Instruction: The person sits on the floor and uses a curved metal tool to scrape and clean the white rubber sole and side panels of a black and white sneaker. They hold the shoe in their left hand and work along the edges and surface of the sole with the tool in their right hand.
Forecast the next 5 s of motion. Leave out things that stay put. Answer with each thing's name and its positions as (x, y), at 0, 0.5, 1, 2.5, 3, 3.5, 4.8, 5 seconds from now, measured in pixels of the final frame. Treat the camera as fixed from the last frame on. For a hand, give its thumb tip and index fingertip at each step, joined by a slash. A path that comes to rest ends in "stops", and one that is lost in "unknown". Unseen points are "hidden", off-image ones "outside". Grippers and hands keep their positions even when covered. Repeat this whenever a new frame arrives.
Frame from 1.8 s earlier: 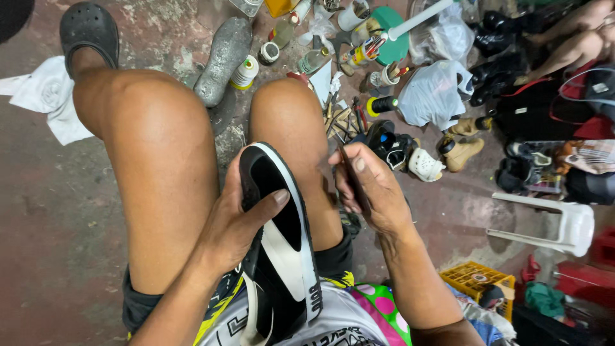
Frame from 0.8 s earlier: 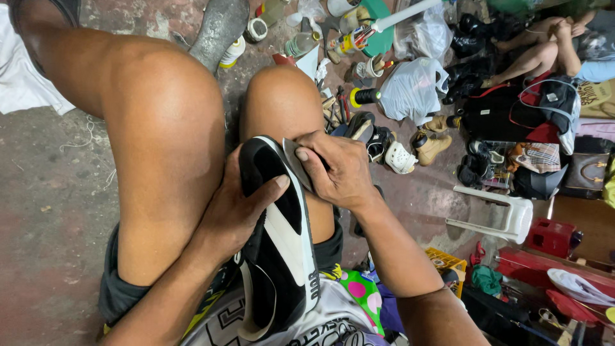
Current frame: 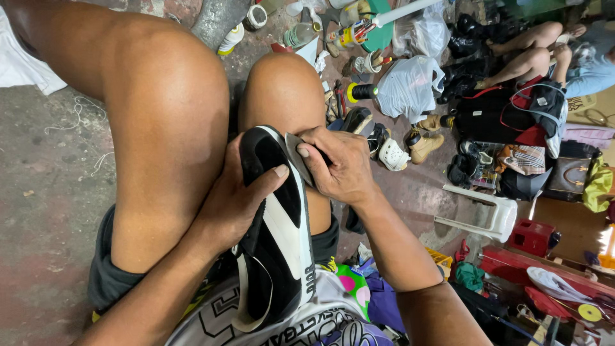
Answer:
curved metal blade tool: (302, 161) (307, 172) (308, 179) (297, 176) (307, 183) (314, 190) (313, 187) (313, 193)
left hand: (281, 171)/(259, 139) (282, 172)/(262, 140) (282, 175)/(264, 142) (268, 170)/(249, 132) (275, 170)/(255, 135) (282, 173)/(263, 138) stops
right hand: (301, 145)/(303, 143) (304, 158)/(307, 154) (306, 167)/(308, 161) (298, 163)/(298, 158) (305, 170)/(306, 167) (314, 178)/(317, 176) (313, 172)/(314, 172) (313, 177)/(315, 178)

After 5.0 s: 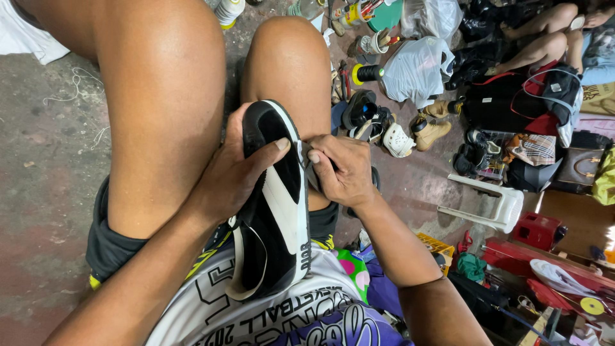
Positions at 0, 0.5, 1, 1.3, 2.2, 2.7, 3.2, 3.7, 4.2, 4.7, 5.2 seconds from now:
black and white sneaker: (273, 202) (273, 201) (272, 201) (271, 203) (272, 200) (271, 202) (270, 203) (271, 200) (270, 202) (264, 204) (255, 206)
curved metal blade tool: (311, 166) (313, 172) (313, 180) (314, 185) (309, 173) (313, 181) (313, 189) (312, 186) (310, 182) (300, 191) (293, 196)
left hand: (280, 145)/(261, 109) (280, 146)/(262, 109) (281, 147)/(261, 109) (283, 148)/(259, 108) (295, 195)/(239, 96) (294, 197)/(242, 100) (294, 198)/(246, 101) (292, 193)/(243, 96) (293, 195)/(250, 101) (281, 201)/(244, 103) (269, 203)/(235, 104)
right hand: (312, 150)/(314, 151) (313, 156)/(315, 157) (313, 167)/(316, 164) (313, 172)/(315, 167) (310, 158)/(311, 156) (311, 169)/(315, 165) (313, 178)/(318, 173) (313, 174)/(317, 170) (312, 169)/(312, 165) (305, 181)/(302, 171) (295, 188)/(299, 183)

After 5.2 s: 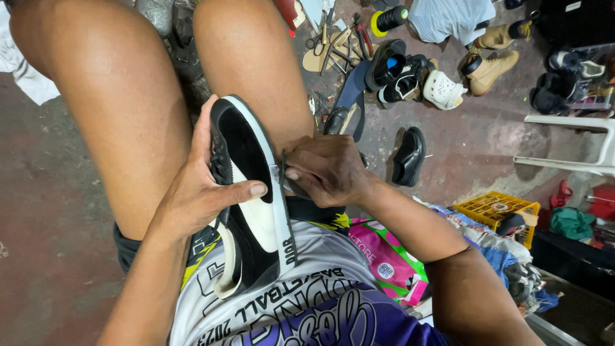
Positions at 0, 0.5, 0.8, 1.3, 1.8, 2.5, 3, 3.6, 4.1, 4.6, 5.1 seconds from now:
black and white sneaker: (254, 196) (250, 194) (249, 196) (249, 197) (248, 197) (244, 192) (251, 193) (248, 197) (240, 200) stops
curved metal blade tool: (290, 181) (282, 169) (282, 177) (285, 185) (289, 191) (308, 150) (307, 151) (306, 169) (305, 151) (280, 162) (266, 152)
left hand: (264, 192)/(217, 99) (260, 187)/(213, 97) (261, 192)/(214, 100) (260, 192)/(213, 100) (258, 194)/(212, 101) (259, 191)/(193, 87) (267, 197)/(206, 86) (259, 204)/(199, 87) (243, 194)/(198, 100) (232, 173)/(197, 99) (230, 172)/(196, 104)
right hand: (290, 172)/(294, 166) (277, 155)/(281, 153) (278, 164)/(283, 159) (283, 175)/(288, 166) (287, 185)/(293, 175) (296, 193)/(286, 124) (282, 189)/(276, 118) (288, 202)/(273, 136) (313, 142)/(285, 117) (283, 150)/(271, 137) (264, 140)/(253, 124)

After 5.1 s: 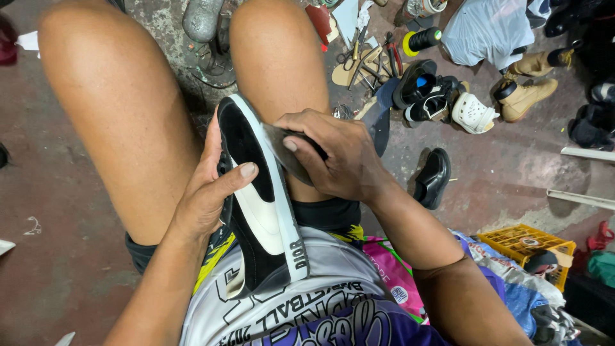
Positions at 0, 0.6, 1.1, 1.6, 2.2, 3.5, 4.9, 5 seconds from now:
curved metal blade tool: (290, 153) (283, 151) (287, 175) (290, 174) (294, 179) (298, 191) (296, 198) (297, 201)
left hand: (253, 169)/(229, 103) (251, 171)/(226, 106) (246, 162)/(228, 104) (254, 159)/(233, 110) (261, 126)/(235, 85) (271, 129)/(244, 105) (267, 133)/(241, 109) (267, 134)/(240, 110)
right hand: (289, 141)/(281, 124) (283, 138)/(273, 122) (288, 168)/(281, 147) (292, 162)/(294, 157) (300, 169)/(300, 161) (305, 185)/(307, 177) (302, 194)/(307, 185) (304, 196)/(308, 187)

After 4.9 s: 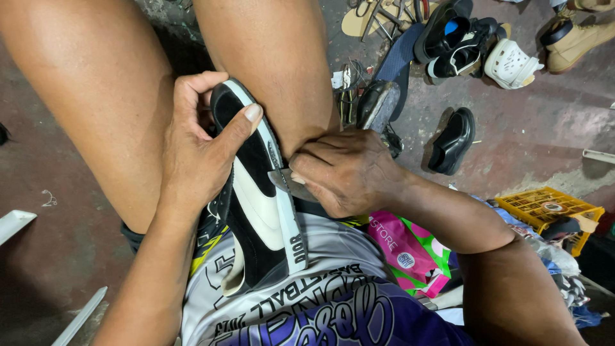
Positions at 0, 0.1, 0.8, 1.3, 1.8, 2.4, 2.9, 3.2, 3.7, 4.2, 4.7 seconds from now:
black and white sneaker: (258, 186) (257, 186) (249, 180) (233, 186) (229, 190) (219, 103) (242, 57) (252, 46) (264, 3) outside outside
curved metal blade tool: (292, 184) (294, 186) (376, 99) (359, 112) (457, 101) (306, 79) (327, 41) (323, 32) (346, 13) outside outside
left hand: (258, 110)/(226, 82) (258, 111)/(226, 83) (221, 103)/(207, 66) (152, 116)/(193, 50) (178, 105)/(193, 57) outside (252, 72)/(241, 44) (192, 27)/(169, 1) (272, 77)/(238, 83) (283, 37)/outside outside
right hand: (299, 179)/(304, 169) (302, 181)/(306, 171) (379, 83)/(358, 81) (364, 110)/(347, 89) (416, 116)/(416, 105) (270, 137)/(259, 75) (285, 86)/(278, 54) (291, 63)/(298, 56) (303, 42)/(312, 22) (348, 23)/outside outside

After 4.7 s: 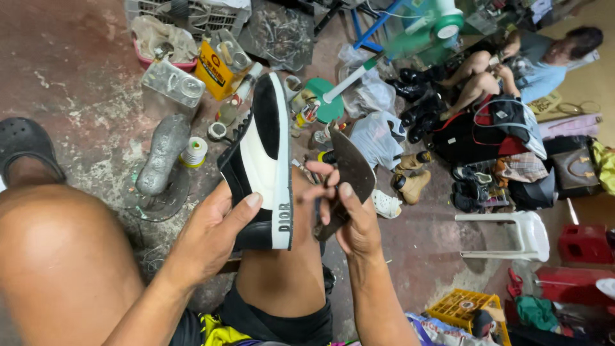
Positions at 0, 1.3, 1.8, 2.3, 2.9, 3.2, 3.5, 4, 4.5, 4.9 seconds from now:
black and white sneaker: (261, 163) (267, 176) (264, 192) (256, 190) (254, 187) (256, 188) stops
curved metal blade tool: (352, 171) (336, 164) (315, 191) (290, 180) (284, 170) (287, 174) (290, 180) (293, 186) (296, 193) (298, 200)
left hand: (258, 196)/(271, 172) (271, 215)/(255, 220) (272, 237)/(250, 253) (264, 221)/(239, 257) (263, 217)/(235, 255) (266, 220)/(238, 257) (268, 224)/(241, 257) (269, 224)/(243, 258) (270, 222)/(248, 256) (269, 222)/(247, 255)
right hand: (346, 185)/(330, 179) (348, 152)/(333, 175) (319, 176)/(323, 186) (293, 168)/(315, 180) (286, 159)/(309, 172) (288, 164)/(309, 175) (290, 170)/(312, 181) (292, 176)/(311, 181) (294, 183)/(315, 190) (296, 191)/(317, 195)

